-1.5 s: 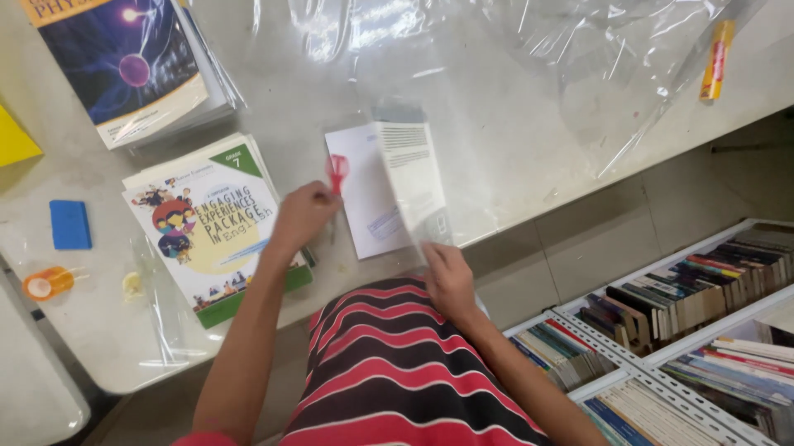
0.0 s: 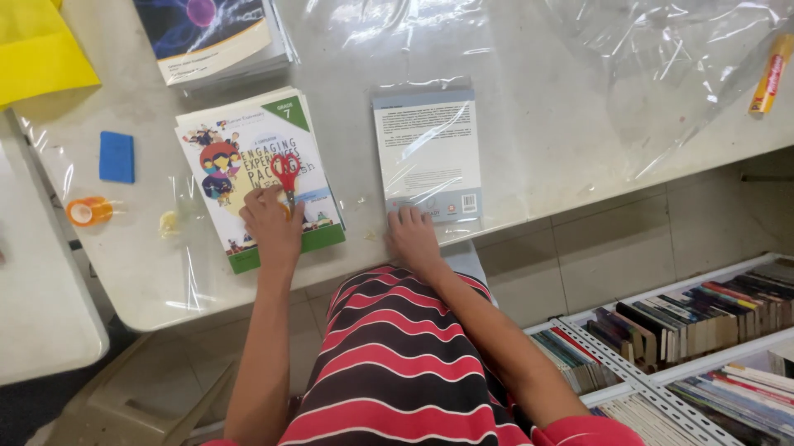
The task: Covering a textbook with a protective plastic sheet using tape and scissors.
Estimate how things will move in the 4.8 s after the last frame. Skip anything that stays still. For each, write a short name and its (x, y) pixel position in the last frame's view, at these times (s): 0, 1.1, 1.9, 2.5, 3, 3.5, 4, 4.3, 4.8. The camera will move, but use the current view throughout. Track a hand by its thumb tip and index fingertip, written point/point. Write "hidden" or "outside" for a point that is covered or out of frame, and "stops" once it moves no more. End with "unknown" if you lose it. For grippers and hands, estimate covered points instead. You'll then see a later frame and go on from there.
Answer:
plastic-covered gray and white paperback book: (429, 164) (423, 165) (469, 153) (475, 151) (470, 156) stops
orange tape roll: hidden hidden hidden hidden (433, 207) (447, 237) (454, 236) (472, 235) (463, 248)
left hand: (301, 206)/(280, 190) (404, 215)/(403, 204) (437, 218)/(434, 198) (437, 216)/(433, 195) (446, 215)/(441, 193) (461, 264)/(452, 216) (451, 249)/(448, 215) (454, 256)/(458, 232) (451, 264)/(459, 244)
right hand: (386, 239)/(395, 220) (465, 234)/(463, 213) (563, 198)/(558, 194) (580, 211)/(569, 210) (602, 227)/(619, 220) (468, 234)/(455, 231) (457, 256)/(463, 221) (490, 240)/(490, 215) (479, 254)/(477, 233)

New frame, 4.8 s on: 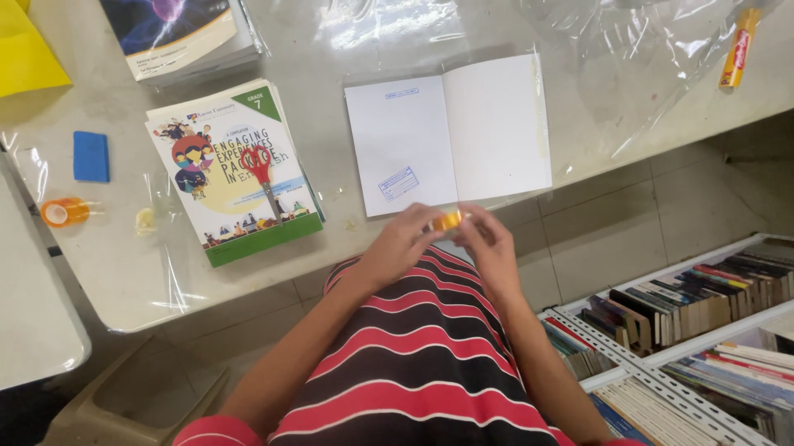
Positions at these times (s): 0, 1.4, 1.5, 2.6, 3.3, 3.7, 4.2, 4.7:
orange tape roll: (448, 221) (454, 273) (457, 279) (498, 242) (504, 237) stops
left hand: (437, 235)/(444, 216) (433, 273)/(461, 252) (440, 275)/(467, 255) (476, 249)/(525, 220) (489, 231)/(515, 205) (490, 231)/(503, 215) (493, 219)/(512, 201) (491, 218)/(509, 204)
right hand: (465, 225)/(461, 206) (464, 275)/(456, 264) (468, 274)/(460, 266) (507, 245)/(496, 236) (515, 246)/(505, 234) (527, 257)/(517, 238) (522, 245)/(512, 227) (517, 246)/(506, 229)

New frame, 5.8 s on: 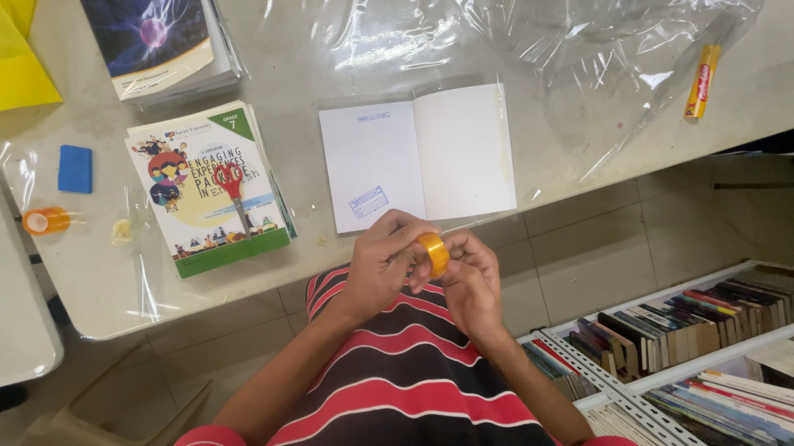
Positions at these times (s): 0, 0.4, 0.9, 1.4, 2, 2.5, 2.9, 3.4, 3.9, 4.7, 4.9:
red-handled scissors: (234, 195) (234, 195) (234, 195) (234, 195) (234, 195) (234, 195) (234, 195) (234, 195) (234, 195) (218, 208) (218, 205)
orange tape roll: (432, 254) (427, 238) (433, 226) (420, 236) (416, 255) (416, 242) (414, 243) (415, 247) (345, 222) (272, 240) (274, 242)
left hand: (422, 239)/(436, 227) (415, 230)/(428, 210) (416, 238)/(418, 230) (403, 233)/(402, 232) (341, 195)/(344, 196) (343, 218)/(343, 215) (335, 217)/(331, 215) (329, 213)/(326, 211) (254, 240)/(249, 238) (289, 268)/(286, 259) (290, 272)/(290, 262)
right hand: (455, 266)/(439, 252) (436, 262)/(434, 236) (433, 251)/(436, 223) (420, 243)/(424, 227) (418, 256)/(419, 251) (413, 252)/(418, 237) (398, 243)/(409, 243) (396, 241)/(410, 242) (327, 229)/(340, 221) (243, 188)/(221, 191) (250, 181)/(238, 180)

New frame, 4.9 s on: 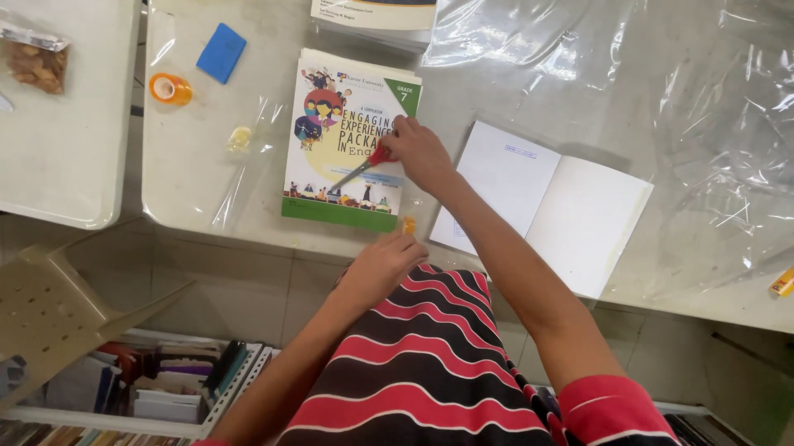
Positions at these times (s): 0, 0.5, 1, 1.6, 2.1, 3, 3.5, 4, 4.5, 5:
red-handled scissors: (368, 164) (417, 171) (494, 249) (494, 238) (495, 247) (520, 247) (533, 250) (531, 242) (554, 261) (554, 261)
orange tape roll: (408, 227) (430, 236) (447, 246) (438, 238) (440, 237) (440, 237) (440, 237) (435, 227) (451, 236) (448, 233)
left hand: (416, 264)/(421, 256) (432, 261)/(435, 249) (435, 252)/(438, 247) (431, 258)/(437, 253) (431, 264)/(442, 260) (392, 233)/(389, 206) (409, 248)/(389, 188) (428, 233)/(422, 225) (447, 248)/(441, 228) (436, 226)/(443, 213)
right hand: (398, 152)/(388, 146) (434, 182)/(436, 167) (503, 263)/(503, 240) (498, 251)/(499, 225) (488, 246)/(492, 232) (513, 252)/(514, 246) (519, 258)/(523, 256) (511, 250)/(514, 247) (468, 236)/(457, 225) (465, 243)/(465, 223)

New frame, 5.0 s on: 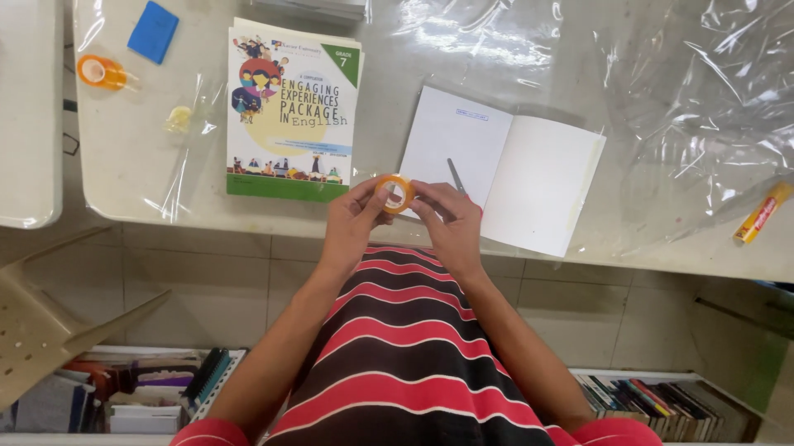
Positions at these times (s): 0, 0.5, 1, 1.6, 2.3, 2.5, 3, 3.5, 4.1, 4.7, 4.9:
orange tape roll: (393, 193) (409, 198) (415, 200) (417, 204) (430, 202) (430, 199) (430, 207) (424, 202) (423, 202) (418, 196) (410, 193)
left hand: (383, 191)/(392, 179) (397, 189)/(416, 188) (404, 187)/(418, 175) (406, 191)/(423, 179) (425, 229)/(428, 210) (437, 231)/(422, 170) (425, 224)/(434, 186) (422, 224)/(427, 175) (422, 227)/(423, 175) (429, 224)/(419, 170) (424, 219)/(410, 165)
right hand: (413, 204)/(412, 184) (430, 197)/(428, 182) (428, 221)/(416, 205) (428, 226)/(414, 209) (452, 201)/(432, 192) (443, 213)/(429, 204) (442, 219)/(424, 212) (429, 228)/(415, 204) (436, 215)/(419, 202) (441, 211)/(440, 203) (442, 211)/(439, 205)

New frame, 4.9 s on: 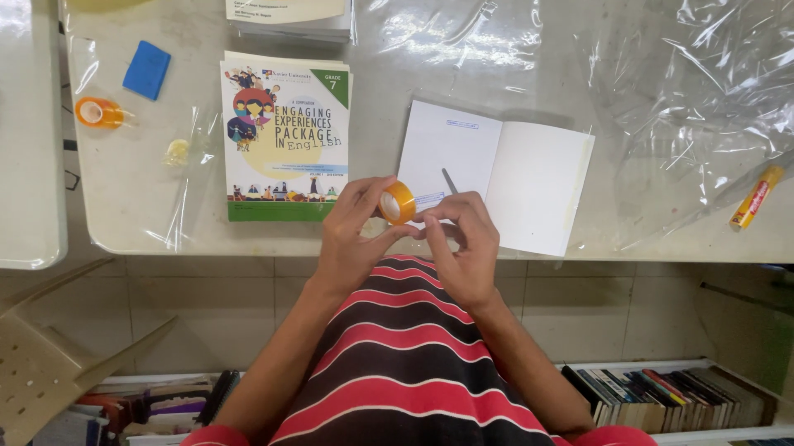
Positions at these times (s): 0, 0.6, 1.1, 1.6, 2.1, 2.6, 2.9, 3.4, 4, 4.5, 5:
red-handled scissors: (453, 188) (453, 188) (453, 188) (453, 188) (453, 188) (453, 188) (459, 197) (449, 200) (387, 226) (358, 195) (373, 207)
orange tape roll: (396, 203) (399, 212) (403, 221) (404, 236) (409, 206) (387, 207) (394, 203) (403, 251) (391, 240) (371, 221) hidden
left hand: (413, 227)/(395, 176) (414, 238)/(398, 187) (412, 234)/(398, 220) (418, 255)/(413, 221) (407, 236)/(404, 210) (389, 219)/(387, 212) (391, 217)/(389, 209) (406, 242)/(406, 236) (371, 217)/(371, 215) (331, 198)/(328, 196) (306, 194)/(302, 195)
right hand: (430, 218)/(426, 213) (423, 218)/(423, 212) (422, 228)/(422, 224) (431, 224)/(426, 221) (412, 227)/(412, 221) (472, 210)/(481, 197) (469, 221)/(479, 217) (465, 218)/(471, 215) (401, 250)/(404, 243) (379, 223)/(381, 220) (395, 230)/(395, 229)

